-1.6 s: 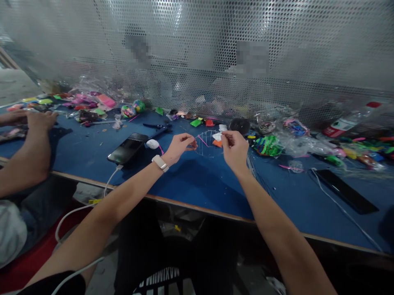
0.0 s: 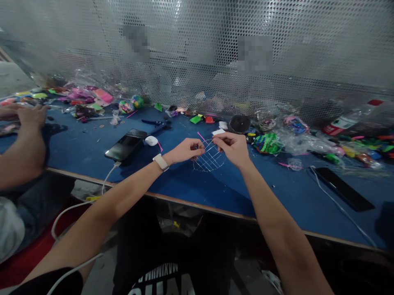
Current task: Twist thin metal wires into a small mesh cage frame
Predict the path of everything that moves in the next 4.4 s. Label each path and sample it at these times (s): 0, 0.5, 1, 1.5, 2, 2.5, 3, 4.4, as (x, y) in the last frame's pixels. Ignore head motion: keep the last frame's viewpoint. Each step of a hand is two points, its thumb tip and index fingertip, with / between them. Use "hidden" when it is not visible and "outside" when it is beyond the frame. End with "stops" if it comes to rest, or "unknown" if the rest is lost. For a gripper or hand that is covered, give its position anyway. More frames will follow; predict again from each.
round wire mesh frame: (209, 156) (210, 160) (209, 162) (209, 162) (206, 165) (205, 165) (205, 164) (201, 167)
right hand: (212, 139)/(212, 139) (212, 142)/(211, 142) (210, 143)/(210, 144) (210, 144)/(209, 144) (207, 145)/(206, 143) (208, 145)/(210, 150) (206, 144)/(209, 148) (229, 136)/(228, 140)

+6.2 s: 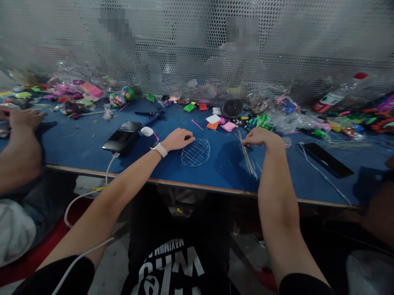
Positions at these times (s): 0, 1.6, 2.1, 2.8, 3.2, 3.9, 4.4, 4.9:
dark blue pliers: (151, 116) (194, 88) (202, 116) (213, 124) (208, 127) stops
left hand: (194, 138)/(188, 144) (186, 98)/(183, 103) (201, 127)/(193, 129) (142, 127)/(150, 116) (124, 142)/(123, 117) (120, 142)/(122, 116) (123, 141)/(125, 120) (124, 143)/(124, 119)
right hand: (242, 143)/(247, 144) (220, 114)/(213, 114) (204, 124)/(215, 109) (211, 122)/(224, 114) (205, 128)/(216, 118) (205, 129)/(216, 119) stops

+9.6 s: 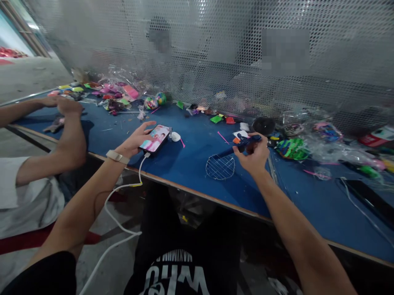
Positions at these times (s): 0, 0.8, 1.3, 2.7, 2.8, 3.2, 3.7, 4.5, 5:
left hand: (157, 142)/(156, 124) (156, 134)/(157, 125) (156, 133)/(157, 124) stops
right hand: (231, 148)/(246, 137) (231, 147)/(245, 137) (231, 148)/(246, 138) (230, 148)/(244, 137) (229, 148)/(244, 137) (230, 148)/(245, 137) (230, 148)/(244, 137) (231, 152)/(248, 141) (232, 154)/(249, 147)

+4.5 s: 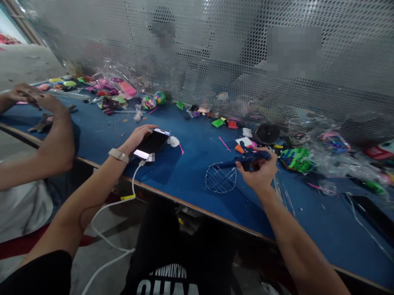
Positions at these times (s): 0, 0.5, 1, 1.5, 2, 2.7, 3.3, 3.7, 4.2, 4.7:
left hand: (152, 132)/(159, 128) (153, 133)/(160, 129) (155, 130)/(160, 129) (149, 150)/(156, 127) (147, 153)/(156, 127) (151, 150)/(154, 127) (151, 145)/(153, 127) (155, 133)/(158, 125) (164, 129)/(168, 131) (162, 135)/(169, 132)
right hand: (234, 161)/(253, 150) (236, 164)/(254, 157) (236, 160)/(258, 151) (234, 163)/(257, 151) (234, 164)/(258, 151) (234, 164)/(255, 151) (233, 164)/(254, 151) (233, 164)/(254, 151) (230, 167)/(249, 157) (231, 167)/(249, 158)

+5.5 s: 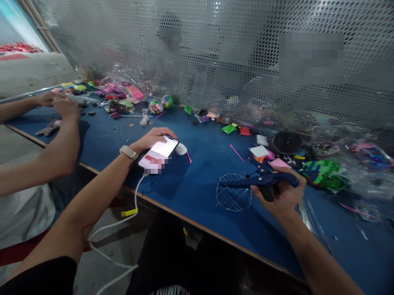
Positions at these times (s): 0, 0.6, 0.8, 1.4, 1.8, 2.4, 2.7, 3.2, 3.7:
left hand: (168, 143)/(175, 139) (164, 146)/(175, 132) (164, 146)/(174, 133) (167, 146)/(176, 133) (168, 151)/(177, 131) (164, 133)/(171, 129) (159, 133)/(168, 132) (158, 140)/(168, 136) (159, 140)/(168, 137)
right hand: (245, 182)/(263, 174) (247, 182)/(267, 171) (245, 183)/(265, 172) (245, 182)/(269, 169) (245, 181)/(267, 169) (245, 182)/(267, 169) (242, 180)/(264, 166) stops

